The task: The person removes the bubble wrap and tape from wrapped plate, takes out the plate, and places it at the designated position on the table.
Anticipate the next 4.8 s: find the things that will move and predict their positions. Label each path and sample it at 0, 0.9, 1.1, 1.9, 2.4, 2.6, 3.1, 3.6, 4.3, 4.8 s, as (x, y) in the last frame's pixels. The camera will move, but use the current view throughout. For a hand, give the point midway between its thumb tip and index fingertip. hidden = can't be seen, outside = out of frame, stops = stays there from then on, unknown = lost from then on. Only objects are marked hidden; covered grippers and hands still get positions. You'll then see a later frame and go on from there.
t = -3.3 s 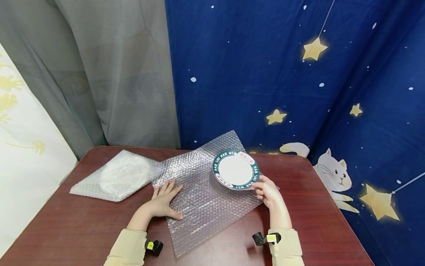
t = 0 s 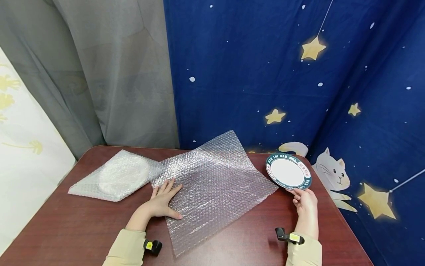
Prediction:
right hand: (293, 187) (295, 191) (296, 192) (294, 193) (294, 192) (294, 192) (292, 194) (289, 196) (280, 191) (251, 183)

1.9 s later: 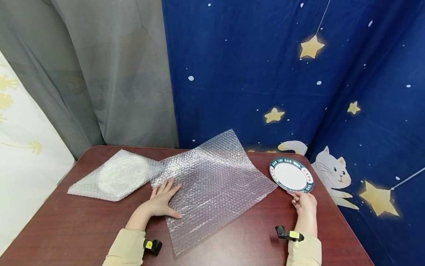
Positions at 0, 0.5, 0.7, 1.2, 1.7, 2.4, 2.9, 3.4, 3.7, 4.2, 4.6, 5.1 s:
right hand: (294, 191) (294, 191) (294, 191) (292, 193) (288, 195) (280, 190) (251, 181) (225, 182) (213, 180) (193, 178) (176, 180) (159, 185)

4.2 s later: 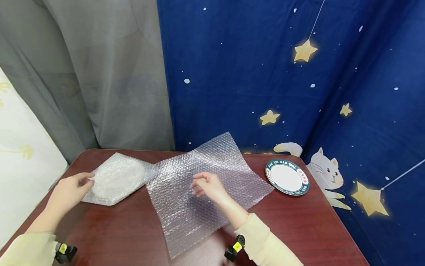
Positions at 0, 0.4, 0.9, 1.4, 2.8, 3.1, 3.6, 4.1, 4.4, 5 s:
bubble-wrapped plate: (115, 180) (115, 180) (115, 180) (115, 180) (117, 178) (117, 179) (115, 183) (114, 186) (111, 188) (108, 191)
left hand: (88, 179) (85, 175) (84, 172) (86, 170) (94, 166) (93, 167) (86, 175) (82, 181) (80, 185) (75, 192)
right hand: (189, 181) (173, 183) (155, 188) (144, 190) (136, 186) (133, 187) (133, 188) (133, 189) (132, 190) (129, 191)

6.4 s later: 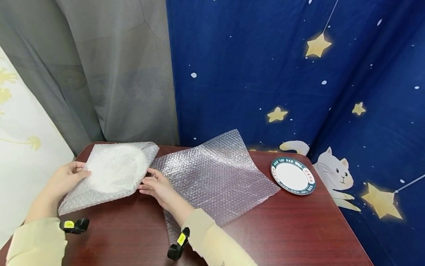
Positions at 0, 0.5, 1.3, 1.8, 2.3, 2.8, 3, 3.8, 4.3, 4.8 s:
bubble-wrapped plate: (114, 171) (122, 171) (139, 171) (148, 173) (159, 174) (171, 175) (177, 176) (195, 178) (203, 178) (208, 179)
left hand: (83, 170) (91, 168) (108, 166) (117, 168) (129, 170) (143, 170) (150, 170) (169, 173) (178, 176) (185, 177)
right hand: (139, 175) (147, 174) (164, 174) (172, 175) (182, 177) (194, 177) (199, 178) (215, 183) (222, 185) (227, 185)

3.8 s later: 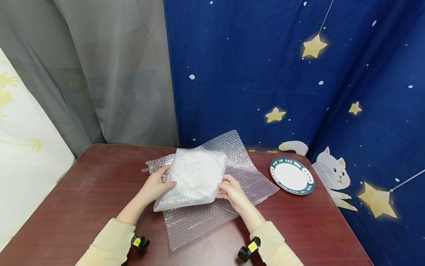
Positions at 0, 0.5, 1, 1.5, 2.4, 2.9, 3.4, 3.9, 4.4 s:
bubble-wrapped plate: (195, 178) (202, 179) (207, 179) (211, 180) stops
left hand: (169, 174) (177, 176) (184, 177) (187, 178) stops
right hand: (214, 183) (221, 185) (226, 185) (229, 185) (228, 186) (230, 180) (222, 179) (209, 183) (206, 187)

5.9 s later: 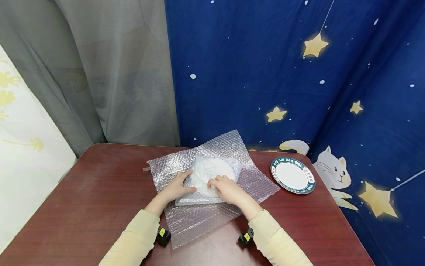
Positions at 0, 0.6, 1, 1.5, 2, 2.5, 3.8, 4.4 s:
left hand: (190, 179) (190, 179) (190, 179) (191, 179) (192, 175) (194, 168) (198, 160) (200, 160)
right hand: (209, 191) (209, 189) (210, 187) (215, 188) (214, 190) (214, 191) (226, 188) (241, 188)

